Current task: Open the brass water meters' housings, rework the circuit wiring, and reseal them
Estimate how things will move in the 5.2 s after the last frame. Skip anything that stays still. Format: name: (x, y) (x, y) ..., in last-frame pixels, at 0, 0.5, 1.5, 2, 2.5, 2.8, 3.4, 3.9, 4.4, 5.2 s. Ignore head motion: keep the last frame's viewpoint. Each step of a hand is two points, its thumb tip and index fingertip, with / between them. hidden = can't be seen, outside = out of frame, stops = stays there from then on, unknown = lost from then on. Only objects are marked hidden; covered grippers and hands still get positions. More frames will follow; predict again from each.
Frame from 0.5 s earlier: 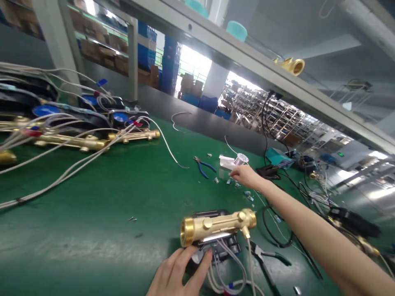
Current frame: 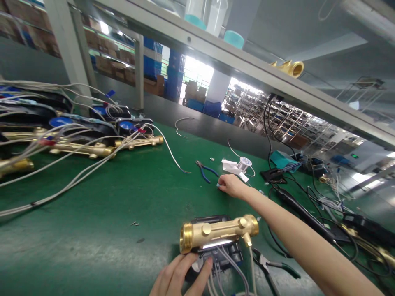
small metal cable clamp: (218, 186) (228, 183) hidden hidden (217, 259) (216, 258) (215, 257) hidden hidden (221, 257)
right hand: (217, 188)/(218, 184) (226, 186)/(228, 186) (224, 279)/(216, 261) (227, 285)/(215, 265) (231, 288)/(218, 268) (227, 280)/(216, 262) (224, 273)/(220, 257) (222, 267)/(221, 261) (229, 273)/(223, 258) (232, 276)/(227, 266)

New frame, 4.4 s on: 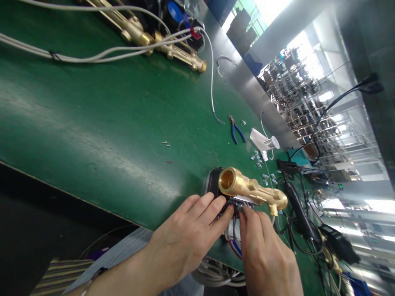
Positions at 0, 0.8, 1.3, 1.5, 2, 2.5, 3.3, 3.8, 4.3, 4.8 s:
brass water meter with black housing and cables: (248, 193) (247, 193) (247, 195) (247, 194) (249, 198) (240, 196) (243, 196) (248, 194) stops
small silver screw: (167, 146) (167, 146) (167, 146) (167, 146) (167, 146) (167, 146) (175, 139) (238, 225) hidden hidden
left hand: (218, 225)/(233, 209) (219, 226)/(233, 209) (206, 218)/(232, 208) (206, 217)/(231, 208) (215, 225)/(232, 209) (214, 226)/(231, 211) (214, 224)/(233, 211) (213, 221)/(234, 209) stops
right hand: (248, 226)/(242, 211) (253, 230)/(246, 219) (283, 159)/(282, 162) unknown

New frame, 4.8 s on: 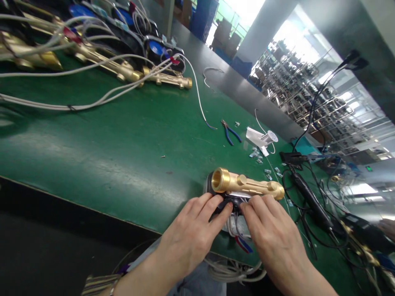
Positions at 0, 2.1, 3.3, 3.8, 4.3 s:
black electric screwdriver: (313, 202) (350, 199) (367, 208) (359, 206) (353, 194)
right hand: (246, 214)/(241, 211) outside/(344, 173) (381, 202)/(390, 176) (365, 198)/(374, 176) (329, 180)/(349, 170)

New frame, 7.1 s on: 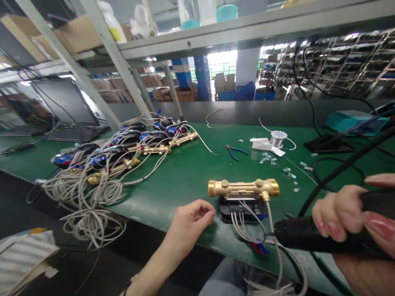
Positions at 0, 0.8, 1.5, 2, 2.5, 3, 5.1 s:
black electric screwdriver: hidden outside (335, 219) (282, 183) (259, 178) (254, 177) hidden
left hand: (214, 210)/(215, 215) (232, 212)/(236, 212) (231, 214)/(237, 215) (231, 216)/(228, 227) (239, 218)/(239, 241) (240, 218)/(241, 241) (238, 217)/(238, 238)

